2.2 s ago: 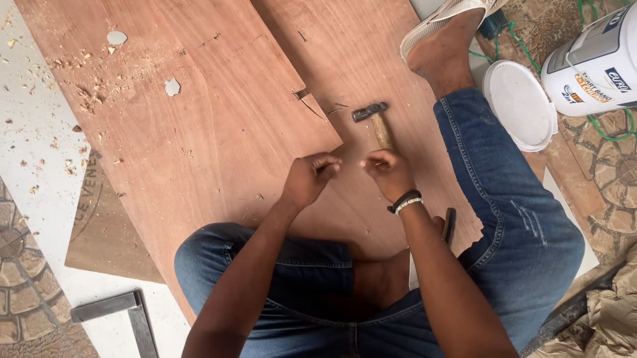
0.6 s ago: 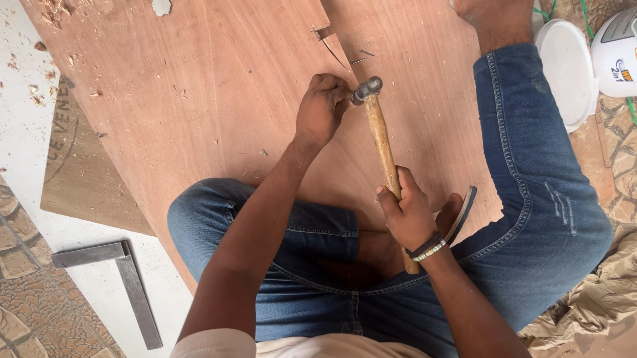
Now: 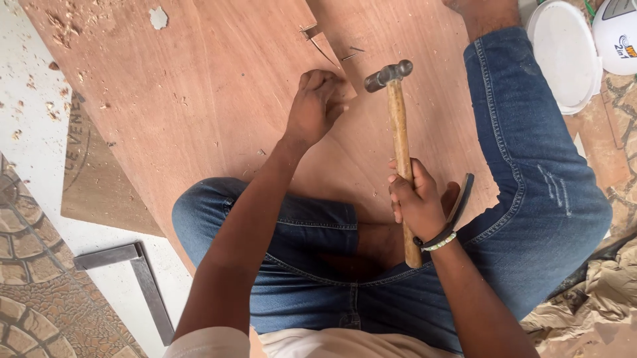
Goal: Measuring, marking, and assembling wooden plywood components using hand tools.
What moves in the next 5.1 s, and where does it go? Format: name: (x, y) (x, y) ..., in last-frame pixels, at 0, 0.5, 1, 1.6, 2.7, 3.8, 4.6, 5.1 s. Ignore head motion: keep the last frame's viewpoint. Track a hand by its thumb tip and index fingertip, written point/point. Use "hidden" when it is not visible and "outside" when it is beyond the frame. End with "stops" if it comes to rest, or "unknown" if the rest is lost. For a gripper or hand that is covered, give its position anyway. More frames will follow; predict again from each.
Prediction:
ball-peen hammer with wooden handle: (401, 147) (414, 157) (431, 152) (372, 159) (419, 135) (371, 153) (394, 140) (426, 116)
left hand: (340, 107)/(341, 85) (333, 107)/(311, 58) (331, 112)/(304, 66) (341, 115)/(313, 65) (344, 114)/(319, 65) stops
right hand: (390, 176)/(388, 168) (407, 172)/(393, 166) (421, 180)/(402, 173) (372, 192)/(377, 177) (383, 191)/(386, 180) (373, 177)/(373, 173) (394, 162)/(393, 158) (397, 169)/(397, 166)

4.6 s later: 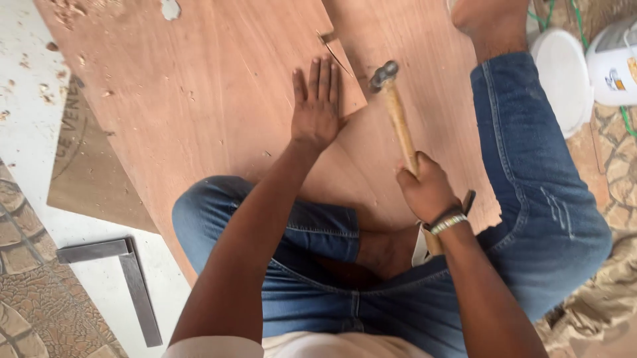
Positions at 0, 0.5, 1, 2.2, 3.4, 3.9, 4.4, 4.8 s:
ball-peen hammer with wooden handle: (406, 142) (442, 120) (386, 154) (450, 138) (396, 154) (395, 155) (391, 155) (374, 144)
left hand: (351, 113)/(332, 58) (350, 112)/(331, 57) (350, 111)/(329, 58) (302, 95)/(301, 89) (321, 99)/(322, 95) (319, 97)/(320, 96) (325, 95)/(323, 95) (326, 97)/(323, 93)
right hand: (403, 164)/(403, 160) (408, 171)/(407, 168) (390, 174)/(393, 168) (432, 179)/(425, 166) (390, 188)/(382, 176) (390, 189)/(382, 176) (388, 190)/(381, 174) (372, 184)/(371, 161)

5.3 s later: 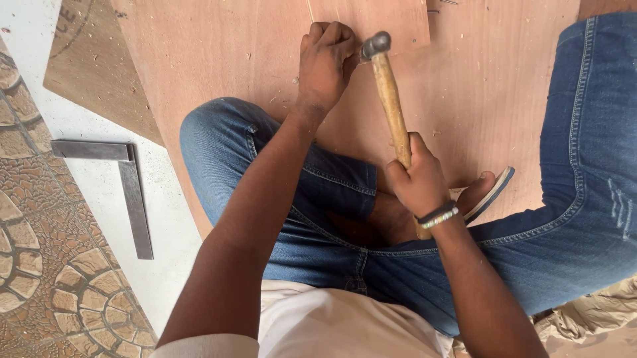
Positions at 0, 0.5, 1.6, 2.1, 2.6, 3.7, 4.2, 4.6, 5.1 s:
ball-peen hammer with wooden handle: (395, 121) (407, 131) (415, 128) (386, 97) (360, 55) (393, 127) (411, 107) (394, 119) (391, 121)
left hand: (361, 54)/(361, 47) (359, 62)/(363, 52) (338, 66)/(331, 23) (336, 66)/(334, 39) (358, 42)/(358, 33) outside outside outside (335, 4)/outside
right hand: (399, 158)/(399, 138) (400, 161)/(396, 145) (403, 164)/(401, 146) (429, 106)/(426, 92) (451, 66)/(451, 51) (383, 161)/(384, 144) (396, 155)/(397, 139) (383, 152)/(385, 143) (379, 158)/(384, 150)

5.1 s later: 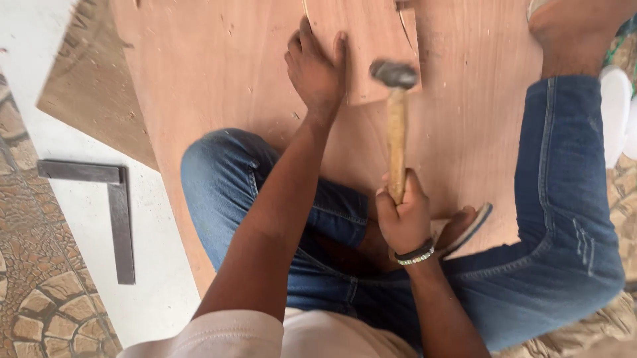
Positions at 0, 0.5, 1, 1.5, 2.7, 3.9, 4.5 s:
ball-peen hammer with wooden handle: (397, 154) (447, 141) (521, 169) (467, 188) (424, 196) (444, 72) (490, 64)
left hand: (340, 32)/(299, 15) (341, 32)/(299, 16) (339, 29)/(297, 13) (324, 27)/(299, 8) (384, 68)/(378, 10) (390, 54)/(364, 3) (401, 47)/outside
right hand: (385, 191)/(389, 183) (403, 187)/(408, 179) (425, 191)/(432, 180) (400, 188)/(403, 181) (408, 211)/(406, 201) (427, 77)/(455, 55) (395, 54)/(400, 49)

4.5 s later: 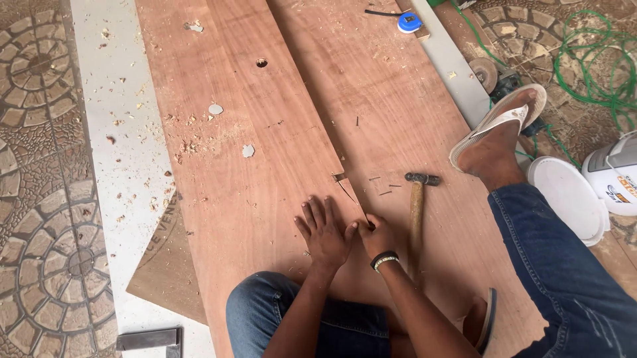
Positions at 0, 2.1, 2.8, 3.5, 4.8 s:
narrow plywood strip: hidden hidden outside outside (372, 32)
left hand: (355, 223)/(323, 198) (211, 107)/(187, 106) (309, 33)/(293, 28) (325, 33)/(304, 29) unknown
right hand: (360, 221)/(365, 215) (337, 89)/(347, 53) (346, 95)/(358, 60) outside (356, 19)/(366, 14)

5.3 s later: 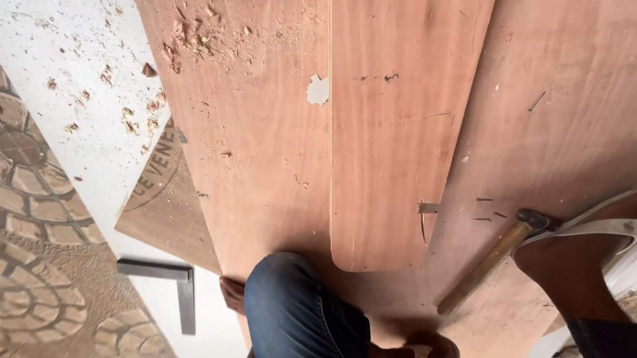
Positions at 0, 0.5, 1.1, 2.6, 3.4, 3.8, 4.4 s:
long notched plywood plank: (398, 119) (398, 119) (398, 119) (339, 146) (284, 139) (289, 143) (317, 153)
narrow plywood strip: (587, 39) (605, 127) (497, 288) (492, 242) (437, 234) (443, 240) (434, 245)
left hand: (282, 290)/(252, 285) (275, 268)/(229, 267) (266, 262)/(227, 256) (313, 197)/(287, 168) (280, 164)/(229, 155) (288, 167)/(238, 160) (301, 189)/(262, 177)

